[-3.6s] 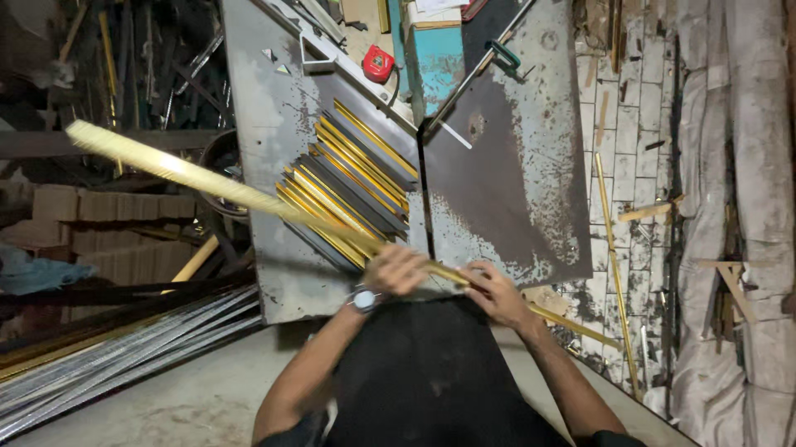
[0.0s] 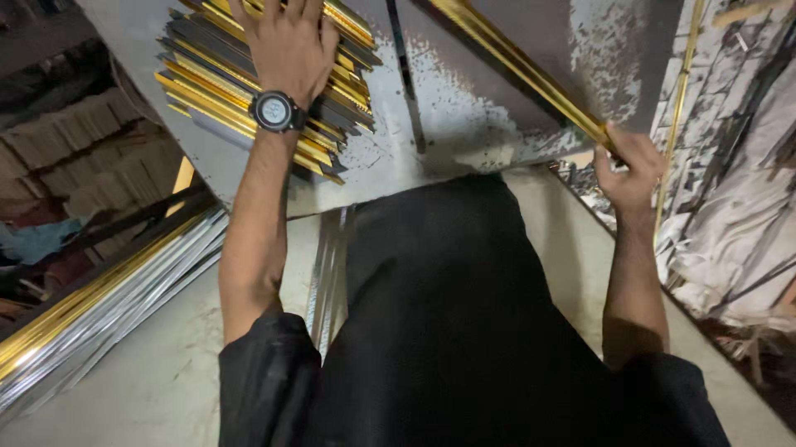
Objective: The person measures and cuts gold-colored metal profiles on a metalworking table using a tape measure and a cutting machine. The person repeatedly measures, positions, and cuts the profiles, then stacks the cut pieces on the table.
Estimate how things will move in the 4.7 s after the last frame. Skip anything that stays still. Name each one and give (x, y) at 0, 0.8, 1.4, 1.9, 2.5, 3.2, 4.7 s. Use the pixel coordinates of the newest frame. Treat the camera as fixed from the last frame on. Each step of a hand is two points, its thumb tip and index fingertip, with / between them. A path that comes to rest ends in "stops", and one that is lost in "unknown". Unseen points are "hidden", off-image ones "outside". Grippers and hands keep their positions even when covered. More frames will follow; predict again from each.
long gold profile strip: (516, 60) (410, 6) outside outside hidden hidden hidden
pile of short gold profiles: (267, 77) (276, 81) (272, 64) (289, 75) (304, 76) (274, 48) (274, 48)
left hand: (327, 16)/outside outside outside outside (315, 31)/outside (259, 162)/(234, 160) (383, 189)/(368, 183)
right hand: (597, 148)/(607, 124) (526, 89)/(533, 78) (423, 4)/(429, 5) (559, 67)/(557, 56) (477, 69)/(468, 60) (543, 180)/(534, 177) (662, 141)/(641, 137)

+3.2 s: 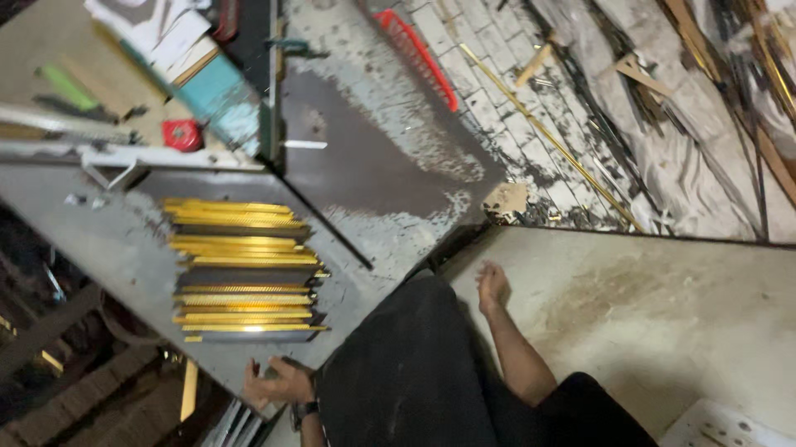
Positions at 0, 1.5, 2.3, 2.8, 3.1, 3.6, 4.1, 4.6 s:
pile of short gold profiles: (244, 271) (244, 271) (244, 271) (264, 295) (262, 310) stops
short gold profile piece: hidden hidden hidden hidden hidden hidden (221, 289) (361, 218)
left hand: (267, 354)/(251, 361) (369, 329)/(357, 330) (251, 346)/(255, 337) (264, 333)/(256, 354) (259, 326)/(249, 351) (262, 329)/(251, 347) (264, 374)/(257, 390) (303, 356)/(289, 370)
right hand: (489, 261)/(484, 261) (543, 195)/(530, 199) (361, 232)/(361, 239) (263, 260)/(261, 218) (269, 284)/(265, 250) (253, 278)/(255, 270) (248, 276)/(232, 263) (361, 232)/(340, 227)

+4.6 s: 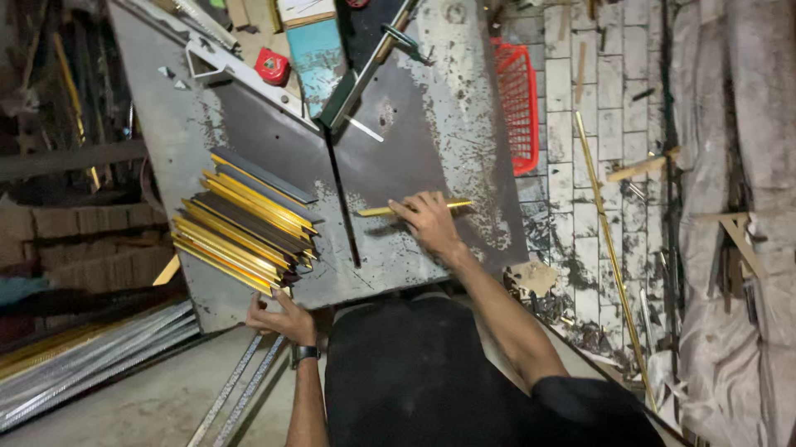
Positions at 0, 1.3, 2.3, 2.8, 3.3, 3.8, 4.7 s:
short gold profile piece: (414, 207) (436, 233) (398, 121) (384, 118) (437, 198) (430, 176) (430, 176)
short gold profile piece: (264, 174) (264, 174) (264, 174) (264, 174) (296, 176) (361, 207) (410, 126)
left hand: (277, 291)/(256, 295) (288, 249)/(270, 247) (361, 180)/(359, 173) (345, 169)/(342, 170) (303, 185)/(307, 182) (385, 209)/(387, 205) (365, 171)/(363, 168)
right hand: (405, 220)/(391, 203) (446, 253)/(480, 237) (420, 130)/(423, 101) (393, 138)/(420, 97) (443, 217)/(465, 182) (407, 211)/(398, 197) (404, 144)/(432, 98)

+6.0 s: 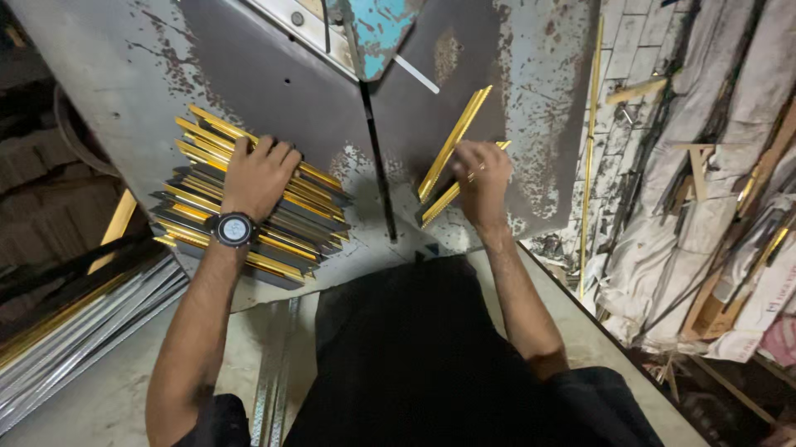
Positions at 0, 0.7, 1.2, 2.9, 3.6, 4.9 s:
short gold profile piece: (454, 143) (469, 204) (443, 192) (449, 194) stops
short gold profile piece: hidden (276, 206) (320, 193) (401, 98) (403, 89) hidden
left hand: (295, 168)/(291, 158) (274, 212)/(257, 199) (306, 216)/(298, 203) (354, 141)/(351, 134) (357, 140)/(354, 138) (342, 132)/(341, 132)
right hand: (453, 168)/(453, 147) (471, 199)/(455, 183) (429, 197)/(417, 183) (419, 73)/(434, 55) (406, 83)/(428, 48) unknown

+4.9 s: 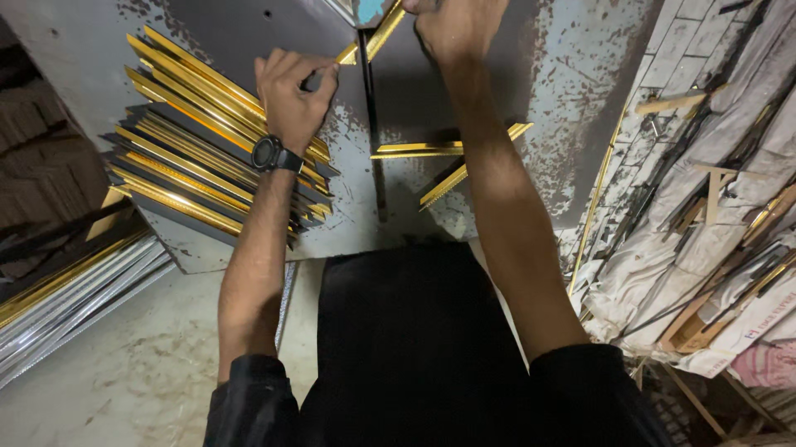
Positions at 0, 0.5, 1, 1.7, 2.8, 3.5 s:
short gold profile piece: hidden (423, 27) (432, 214) (440, 336) (388, 314) (419, 248)
small triangular gold offcut: (348, 55) (335, 112) hidden hidden hidden hidden
left hand: (334, 70)/(332, 69) (315, 129)/(317, 122) (355, 253)/(328, 217) (374, 377)/(339, 370) (292, 297)/(239, 290) (392, 260)/(397, 262)

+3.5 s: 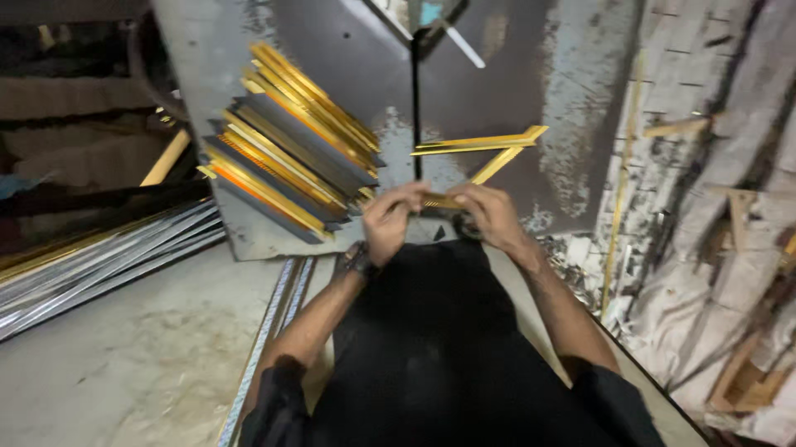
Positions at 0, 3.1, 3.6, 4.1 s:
short gold profile piece: (433, 201) (441, 166) stops

